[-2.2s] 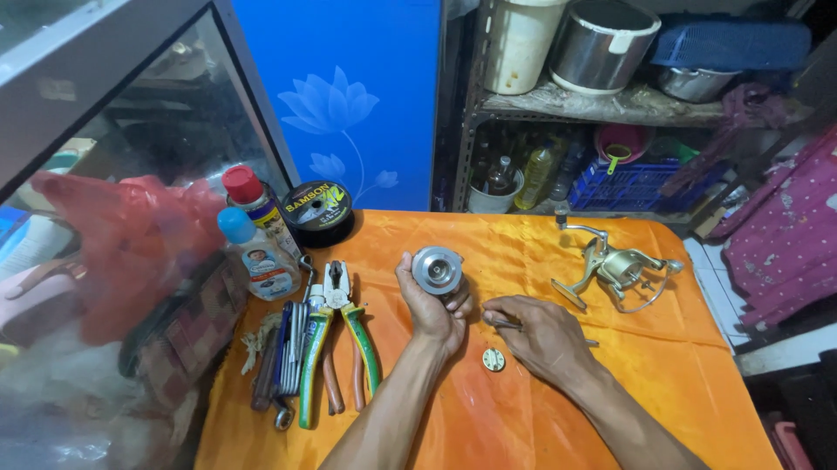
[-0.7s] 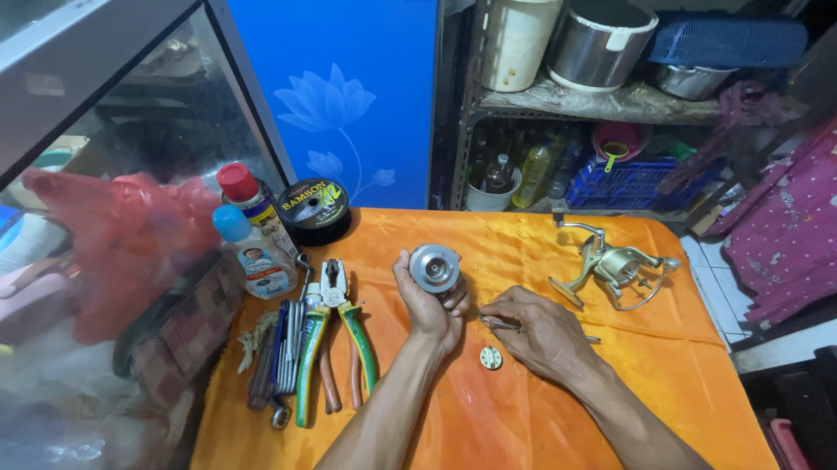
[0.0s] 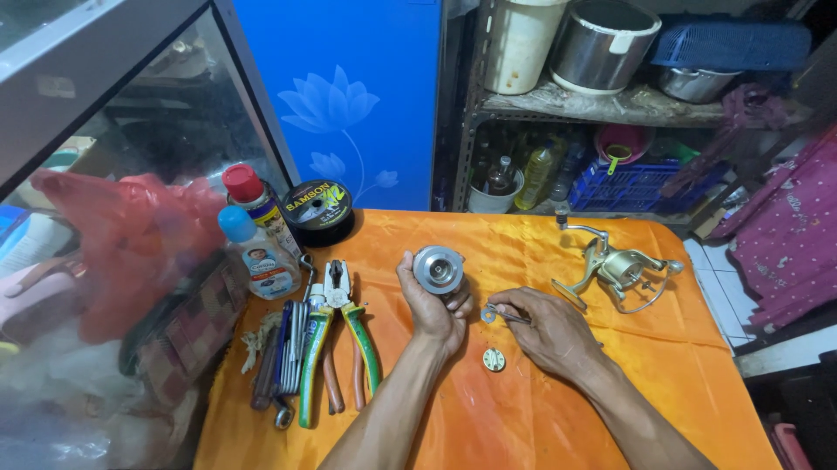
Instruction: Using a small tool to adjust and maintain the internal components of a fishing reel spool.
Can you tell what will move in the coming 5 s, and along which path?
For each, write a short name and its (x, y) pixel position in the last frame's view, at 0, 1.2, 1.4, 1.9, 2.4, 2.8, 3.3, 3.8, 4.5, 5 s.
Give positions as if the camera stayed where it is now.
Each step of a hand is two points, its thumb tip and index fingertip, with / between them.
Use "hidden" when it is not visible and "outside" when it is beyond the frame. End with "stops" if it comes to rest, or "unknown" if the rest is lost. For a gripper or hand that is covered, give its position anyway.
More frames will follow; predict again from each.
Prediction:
silver fishing reel spool: (438, 270) (461, 274) (470, 275) (482, 284) (456, 271) (456, 267) (468, 272) (474, 279) stops
red-handled screwdriver: (526, 321) (525, 304) (531, 299) (535, 313) (535, 311) (536, 298) (536, 304) (534, 316) (532, 317) (534, 304)
left hand: (407, 251)/(462, 259) (432, 256)/(472, 270) (445, 258)/(471, 270) (467, 273)/(478, 275) (433, 252)/(483, 273) (437, 255)/(483, 275) (441, 253)/(463, 289) (445, 265)/(482, 277) (458, 261)/(478, 279) (452, 259)/(475, 280)
right hand: (504, 308)/(490, 300) (513, 304)/(504, 292) (519, 302)/(507, 286) (513, 318)/(503, 302) (515, 304)/(507, 289) (523, 298)/(509, 277) (518, 304)/(506, 280) (525, 309)/(500, 293) (522, 324)/(508, 298) (520, 301)/(523, 286)

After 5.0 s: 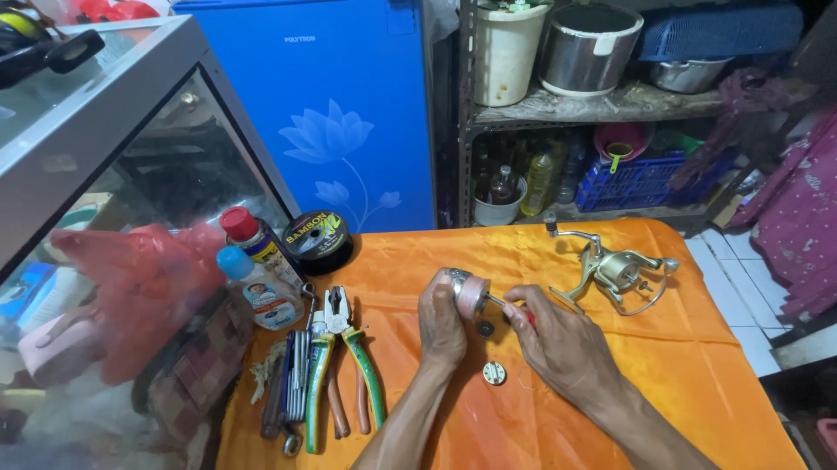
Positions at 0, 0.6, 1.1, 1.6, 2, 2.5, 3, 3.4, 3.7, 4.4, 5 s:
silver fishing reel spool: (467, 292) (444, 291) (428, 288) (431, 290) (433, 289) (420, 291) stops
red-handled screwdriver: (526, 316) (539, 311) (539, 355) (533, 358) (545, 333) (558, 311) (547, 319) (545, 319) (542, 323) (518, 339) (513, 329)
dark drag washer: hidden (511, 386) (511, 386) (511, 356) (510, 332) (510, 302) (503, 316) (506, 319) (500, 322) (492, 326) (485, 329)
left hand: (440, 278)/(468, 296) (417, 275)/(467, 285) (402, 277)/(452, 277) (408, 275)/(454, 282) (409, 273)/(456, 283) (390, 282)/(441, 275) stops
right hand: (512, 314)/(514, 298) (521, 302)/(515, 296) (516, 399)/(526, 376) (518, 391)/(526, 381) (508, 348)/(515, 345) (519, 316)/(512, 302) (512, 320)/(508, 307) (510, 323)/(502, 312) (510, 326)/(509, 316) (492, 335)/(472, 327) (491, 336)/(479, 310)

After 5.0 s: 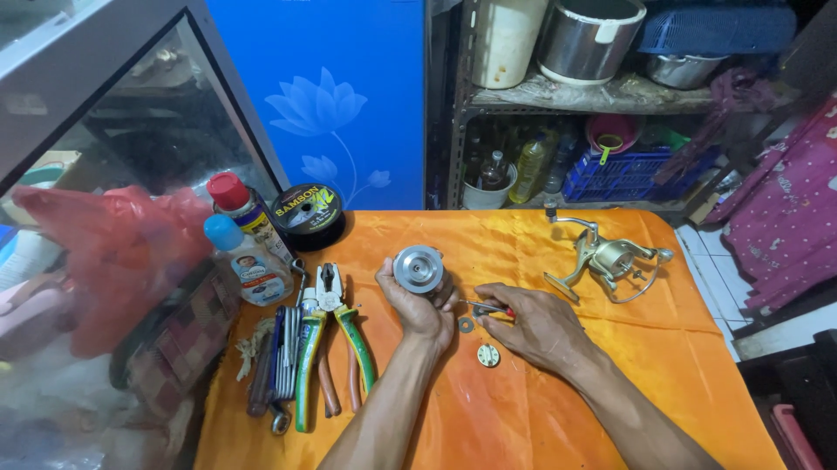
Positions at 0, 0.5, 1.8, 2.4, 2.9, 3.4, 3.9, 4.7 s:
silver fishing reel spool: (418, 269) (418, 268) (419, 269) (409, 267) (411, 269) (416, 269) (427, 266) (454, 277)
red-handled screwdriver: (509, 312) (520, 303) (498, 320) (494, 326) (512, 316) (531, 279) (517, 305) (540, 323)
left hand: (386, 256)/(441, 252) (386, 256)/(440, 252) (387, 257)/(441, 253) (378, 260)/(430, 254) (380, 260)/(433, 254) (385, 259)/(439, 253) (399, 256)/(452, 262) (418, 259)/(469, 271)
right hand: (486, 319)/(475, 292) (497, 302)/(488, 280) (482, 326)/(470, 287) (472, 321)/(457, 297) (487, 325)/(470, 291) (511, 277)/(500, 252) (525, 306)/(510, 278) (518, 318)/(505, 302)

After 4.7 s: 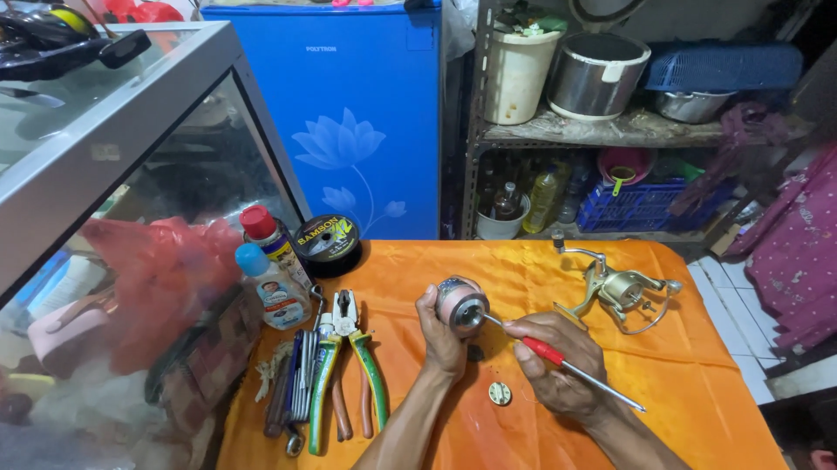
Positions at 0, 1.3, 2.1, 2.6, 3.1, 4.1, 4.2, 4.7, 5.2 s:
silver fishing reel spool: (462, 304) (453, 293) (467, 299) (436, 287) stops
red-handled screwdriver: (543, 350) (541, 342) (532, 343) (540, 340) (521, 352) (528, 330) (531, 326) (553, 321) (568, 338)
left hand: (427, 286)/(476, 299) (424, 280)/(472, 303) (434, 282)/(468, 304) (412, 283)/(460, 291) (414, 285)/(459, 283) (413, 283)/(455, 290) stops
right hand: (522, 344)/(509, 328) (517, 332)/(513, 323) (510, 332)/(504, 324) (516, 333)/(514, 324) (500, 341)/(489, 339) (530, 313)/(537, 295) (534, 306)/(535, 275) (538, 307)/(527, 297) (528, 319)/(529, 330)

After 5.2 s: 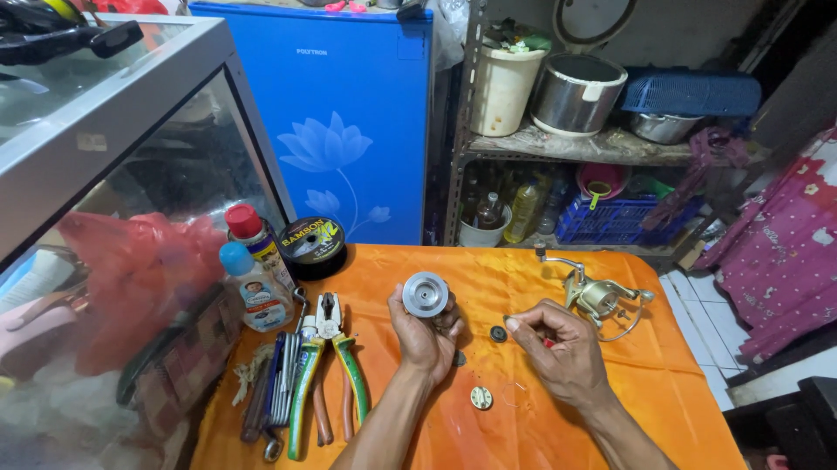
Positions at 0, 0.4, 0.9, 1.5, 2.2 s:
red-handled screwdriver: (548, 342) (547, 335) (541, 339) (538, 336) (529, 330)
right hand: (511, 324)/(511, 334) (514, 316)/(536, 343) (504, 323)/(511, 334) (512, 330)/(500, 306) (509, 322)/(493, 303)

